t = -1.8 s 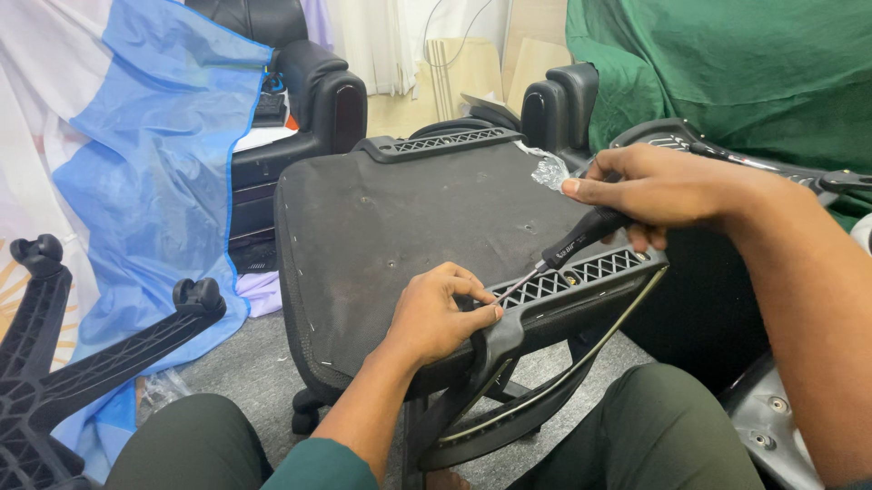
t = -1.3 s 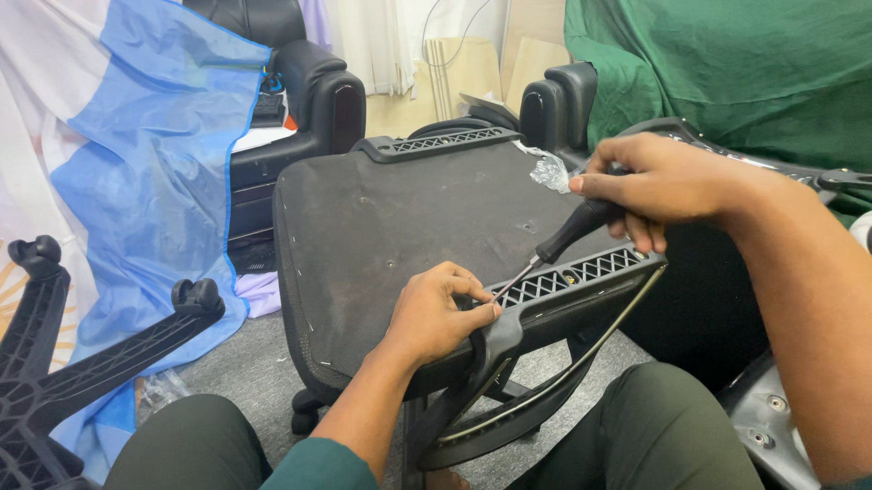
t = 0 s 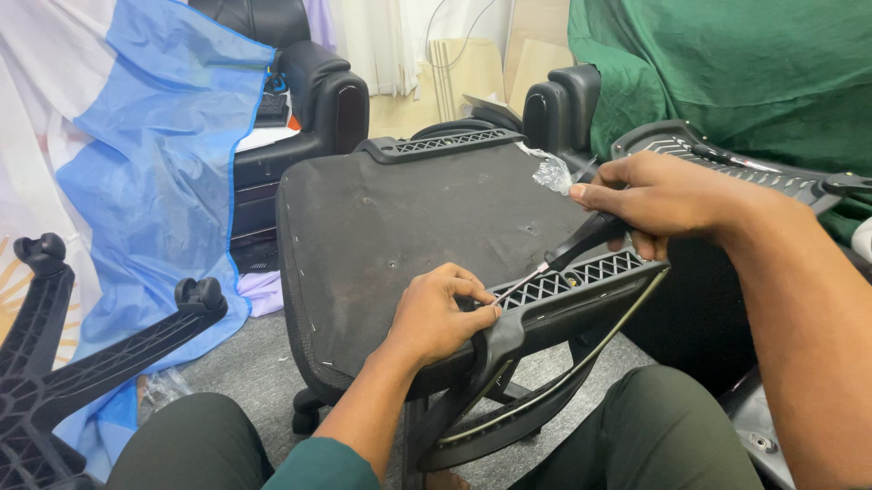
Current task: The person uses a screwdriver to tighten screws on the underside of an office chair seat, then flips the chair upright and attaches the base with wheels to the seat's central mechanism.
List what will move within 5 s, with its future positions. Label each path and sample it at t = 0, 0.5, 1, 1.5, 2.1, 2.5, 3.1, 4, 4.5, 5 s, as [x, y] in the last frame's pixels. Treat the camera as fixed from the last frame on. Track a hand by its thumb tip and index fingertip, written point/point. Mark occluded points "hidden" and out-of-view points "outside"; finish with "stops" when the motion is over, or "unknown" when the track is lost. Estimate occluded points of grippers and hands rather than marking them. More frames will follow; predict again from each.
right hand: [584, 196]/[596, 205] [571, 186]/[592, 199] [589, 202]/[583, 188] [591, 195]/[613, 216] [581, 191]/[603, 207] [600, 206]/[593, 196] [599, 198]/[591, 191] [589, 197]/[593, 198] [601, 194]/[602, 205] [600, 199]/[604, 216]

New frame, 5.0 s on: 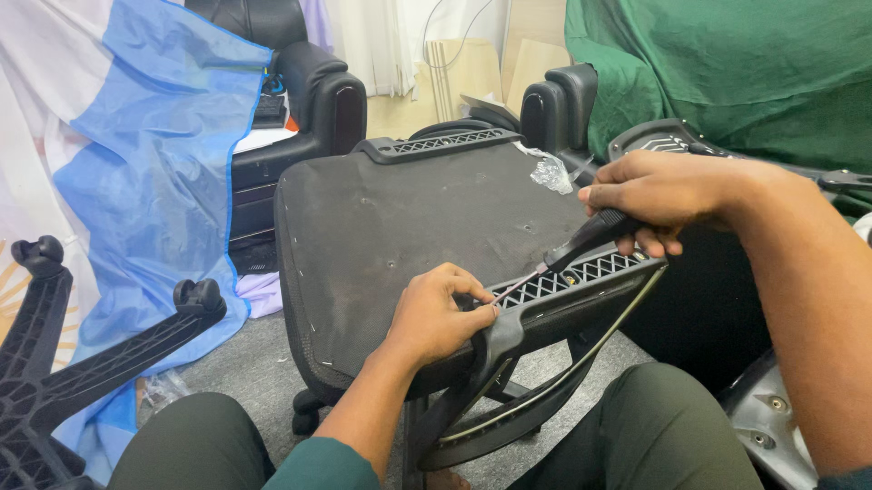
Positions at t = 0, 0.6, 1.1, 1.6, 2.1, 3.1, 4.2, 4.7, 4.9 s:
right hand: [595, 197]/[599, 214] [603, 220]/[601, 216] [589, 195]/[596, 209] [596, 198]/[589, 203] [590, 196]/[601, 217] [583, 203]/[579, 195] [583, 203]/[578, 204] [590, 194]/[600, 213] [590, 201]/[597, 212]

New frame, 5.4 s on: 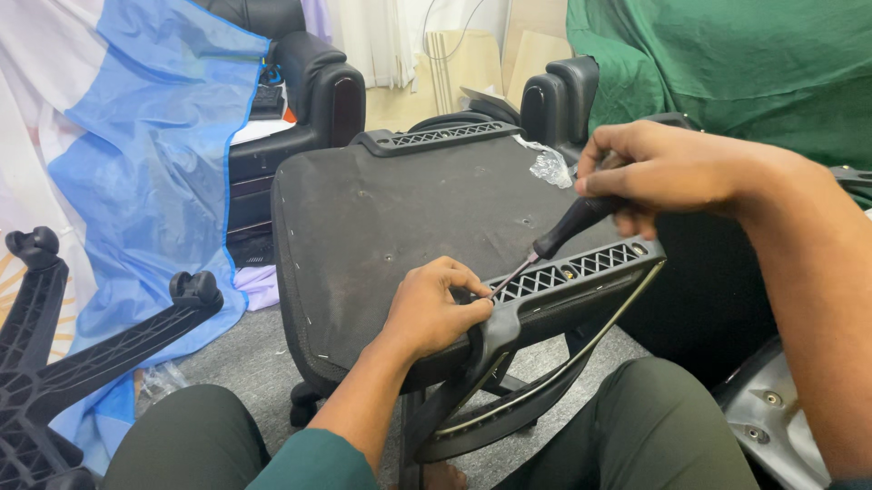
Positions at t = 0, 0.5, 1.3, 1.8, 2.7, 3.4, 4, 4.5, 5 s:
black-handled screwdriver: [552, 241] [561, 248] [560, 246] [554, 244] [553, 241] [551, 241] [562, 247] [569, 251] [573, 261]
left hand: [485, 310]/[484, 296] [487, 308]/[486, 295] [490, 307]/[486, 293] [511, 337]/[489, 296] [487, 323]/[489, 296] [499, 316]/[489, 295] [497, 307]/[489, 300] stops
right hand: [580, 185]/[588, 183] [588, 190]/[586, 188] [586, 184]/[600, 191] [577, 183]/[589, 196] [563, 179]/[586, 195] [571, 192]/[579, 194] [587, 191]/[605, 214] [587, 202]/[601, 217] [604, 226]/[611, 240]

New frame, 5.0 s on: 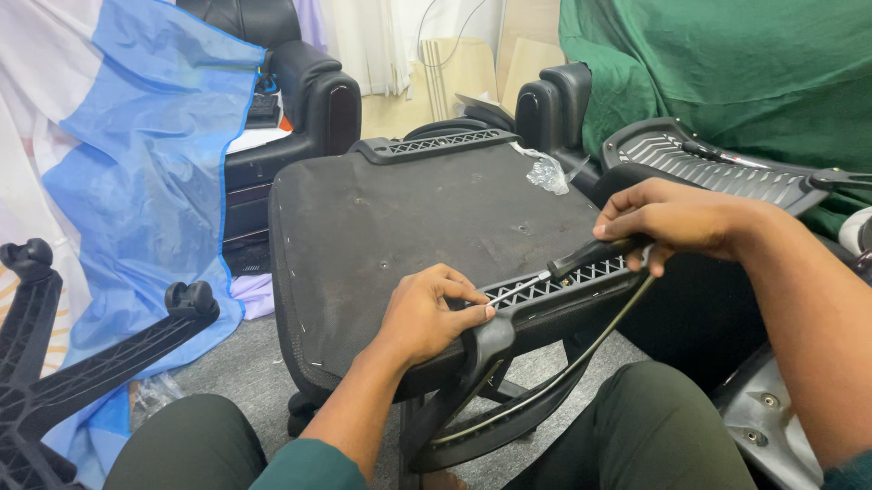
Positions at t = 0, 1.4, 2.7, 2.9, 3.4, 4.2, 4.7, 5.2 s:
right hand: [597, 230]/[604, 244] [594, 212]/[608, 235] [591, 220]/[598, 240] [584, 234]/[593, 235] [595, 221]/[606, 245] [591, 216]/[602, 244] [584, 210]/[605, 231] [595, 219]/[593, 225]

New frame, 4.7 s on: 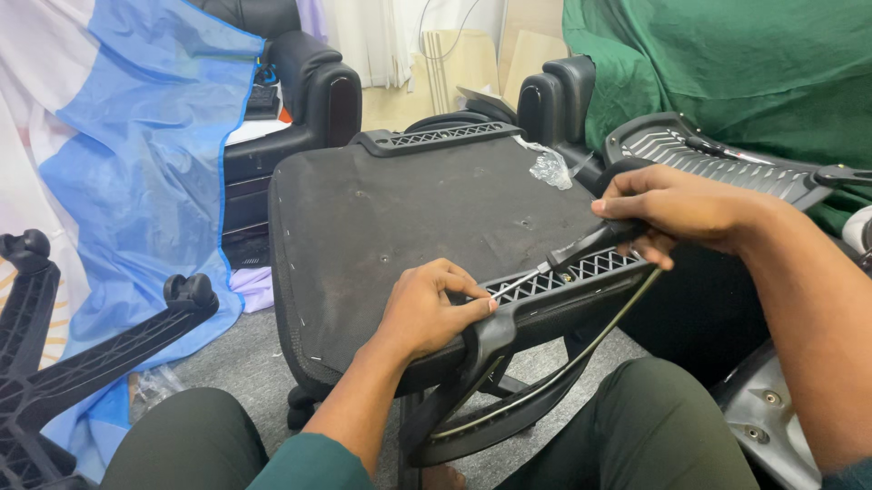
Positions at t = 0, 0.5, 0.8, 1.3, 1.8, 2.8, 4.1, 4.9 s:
black-handled screwdriver: [565, 255] [569, 254] [566, 256] [569, 257] [570, 257] [564, 249] [567, 255] [542, 284]
left hand: [492, 308]/[486, 299] [494, 312]/[486, 298] [493, 312]/[485, 299] [493, 312]/[488, 297] [493, 310]/[487, 296] [490, 308]/[484, 293] [489, 307]/[483, 294] [334, 252]/[293, 238]
right hand: [589, 203]/[609, 224] [599, 212]/[597, 219] [603, 215]/[597, 215] [601, 201]/[612, 225] [595, 206]/[607, 234] [601, 209]/[594, 208] [590, 200]/[607, 228] [544, 310]/[566, 310]

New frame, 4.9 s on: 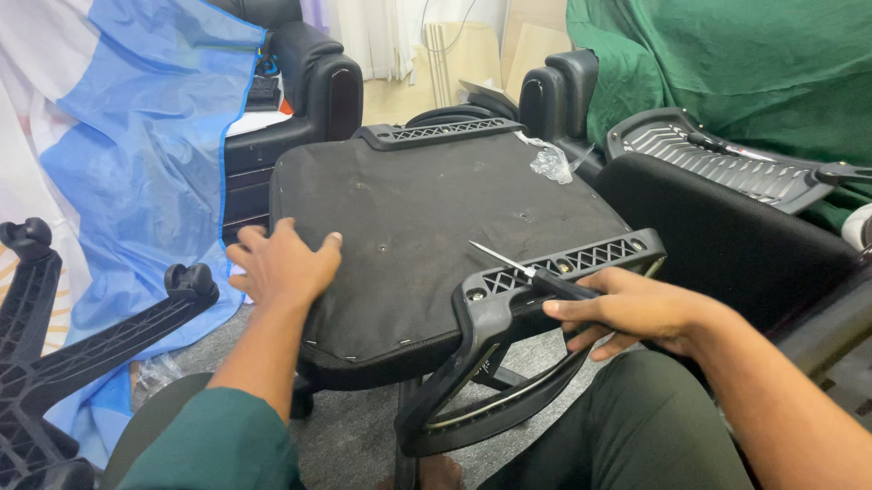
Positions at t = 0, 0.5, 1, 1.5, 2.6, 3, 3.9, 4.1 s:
black-handled screwdriver: [542, 278] [559, 250] [530, 253] [596, 243] [595, 232] [602, 226] [572, 216] [565, 220]
black office chair seat with armrests: [443, 235] [440, 236] [430, 227] [434, 222] [422, 234] [429, 230] stops
left hand: [335, 244]/[294, 229] [347, 269]/[268, 239] [435, 288]/[387, 271] [330, 229]/[264, 237] [317, 265]/[268, 297] [322, 268]/[279, 302] [323, 268]/[238, 268] [339, 268]/[297, 242]
right hand: [544, 304]/[566, 304] [548, 279]/[565, 297] [529, 282]/[564, 284] [558, 280]/[574, 284] [565, 276]/[577, 266] [572, 269]/[584, 260] [572, 240]/[584, 256] [568, 237]/[581, 236]

